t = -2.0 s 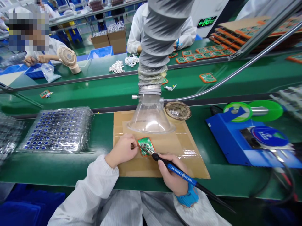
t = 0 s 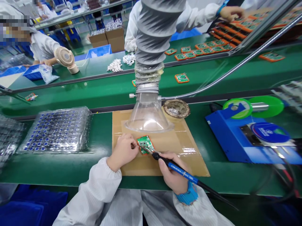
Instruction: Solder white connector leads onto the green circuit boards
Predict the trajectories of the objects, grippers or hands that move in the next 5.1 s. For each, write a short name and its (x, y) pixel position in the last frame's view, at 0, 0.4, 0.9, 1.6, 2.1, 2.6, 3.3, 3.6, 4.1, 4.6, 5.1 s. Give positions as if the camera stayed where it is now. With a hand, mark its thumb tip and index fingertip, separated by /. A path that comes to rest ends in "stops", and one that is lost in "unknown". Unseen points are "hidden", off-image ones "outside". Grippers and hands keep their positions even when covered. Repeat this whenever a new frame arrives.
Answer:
blue and black soldering iron: (175, 167) (177, 166) (178, 165) (203, 141) (198, 140) (190, 145) (179, 153) (174, 153) (153, 157) (153, 157) (155, 154)
green circuit board with orange rim: (145, 144) (146, 144) (147, 146) (108, 106) (48, 102) stops
green circuit board with orange rim: (134, 83) (134, 83) (134, 83) (134, 83) (114, 85) (115, 113) (123, 145) (143, 154) (139, 152) (139, 155) (142, 151)
left hand: (136, 147)/(135, 150) (136, 146)/(135, 151) (132, 150)/(135, 150) (103, 107)/(102, 108) (121, 98)/(122, 92) (117, 126)/(121, 126) (123, 141)/(126, 139) (139, 143)/(138, 144) (68, 152)/(74, 149) (49, 144)/(56, 144) (88, 147)/(89, 149)
right hand: (160, 158)/(159, 157) (163, 157)/(163, 155) (164, 155)/(164, 153) (190, 135)/(195, 128) (188, 137)/(191, 132) unknown

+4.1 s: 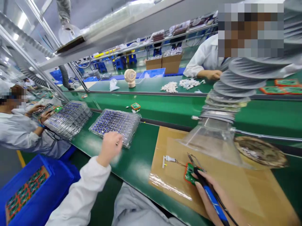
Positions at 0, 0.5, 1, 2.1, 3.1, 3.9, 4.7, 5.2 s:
blue and black soldering iron: (208, 190) (208, 189) (213, 188) (225, 195) (221, 196) (265, 220) (254, 217) (257, 218)
green circuit board with orange rim: (192, 173) (192, 175) (199, 173) (211, 170) stops
left hand: (123, 140)/(126, 140) (108, 129)/(111, 132) (142, 143)/(141, 145) (196, 177)/(196, 181) (189, 168)/(190, 173) stops
right hand: (195, 183)/(196, 172) (198, 181)/(196, 170) (203, 180)/(200, 169) (205, 179)/(208, 174) (204, 180)/(208, 172) (241, 200)/(235, 196) (229, 197)/(228, 195) (230, 197)/(228, 194)

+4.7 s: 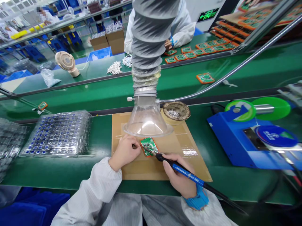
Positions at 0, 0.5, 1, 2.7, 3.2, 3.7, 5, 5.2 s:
blue and black soldering iron: (177, 168) (179, 168) (178, 168) (201, 147) (201, 147) (201, 147) (205, 151) (206, 152)
green circuit board with orange rim: (149, 146) (149, 147) (150, 147) (51, 105) stops
green circuit board with orange rim: (205, 78) (205, 78) (205, 78) (205, 78) (205, 78) (205, 78) (138, 93) (132, 94)
left hand: (138, 147)/(139, 152) (138, 147)/(139, 152) (138, 147)/(139, 152) (119, 141)/(124, 142) (42, 159)/(50, 156) (45, 152)/(49, 154) unknown
right hand: (164, 160)/(163, 159) (164, 160)/(163, 158) (165, 160)/(164, 159) (188, 140)/(192, 135) unknown

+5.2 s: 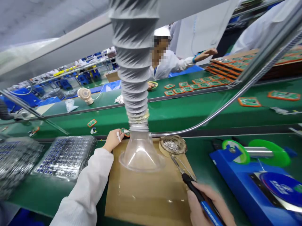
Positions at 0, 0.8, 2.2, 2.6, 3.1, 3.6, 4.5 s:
blue and black soldering iron: (200, 198) (148, 195) (154, 201) (152, 199) (172, 211) (173, 218) (172, 221)
green circuit board with orange rim: (126, 132) (129, 182) (134, 185) (138, 183) (144, 183) stops
left hand: (125, 133)/(121, 137) (121, 178)/(126, 173) (138, 192)/(135, 194) (135, 179)/(135, 184) (138, 179)/(139, 184) stops
right hand: (189, 190)/(190, 186) (139, 189)/(140, 176) (140, 190)/(143, 183) (143, 191)/(144, 179) (158, 199)/(158, 191) (161, 204)/(159, 201) (159, 206)/(159, 204)

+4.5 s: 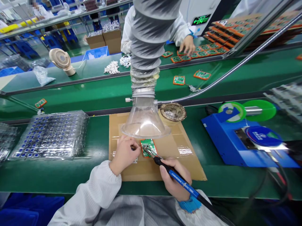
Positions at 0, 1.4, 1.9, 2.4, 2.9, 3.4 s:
blue and black soldering iron: (174, 174) (200, 146) (200, 158) (181, 171) (178, 170) (181, 172)
left hand: (137, 148)/(139, 151) (137, 151)/(138, 153) (134, 155)/(136, 156) stops
right hand: (161, 165)/(161, 164) (187, 134)/(192, 129) (185, 147)/(187, 143) (168, 164)/(167, 164) (165, 163)/(164, 164) (169, 164)/(168, 164)

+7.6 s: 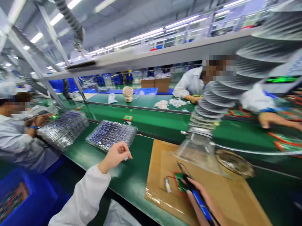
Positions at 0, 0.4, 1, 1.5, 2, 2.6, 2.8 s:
blue and black soldering iron: (196, 196) (213, 202) (209, 200) (243, 222) (232, 219) (226, 217) (228, 218)
green circuit board with orange rim: (181, 182) (188, 178) (186, 178) (187, 183) stops
left hand: (131, 154)/(127, 154) (195, 189)/(187, 188) (189, 187)/(186, 190) (174, 178)/(173, 182) stops
right hand: (190, 191)/(188, 181) (198, 189)/(200, 183) (192, 187)/(196, 184) (221, 204)/(217, 200) (211, 202)/(209, 202) (206, 201)/(204, 200) (207, 201)/(205, 200)

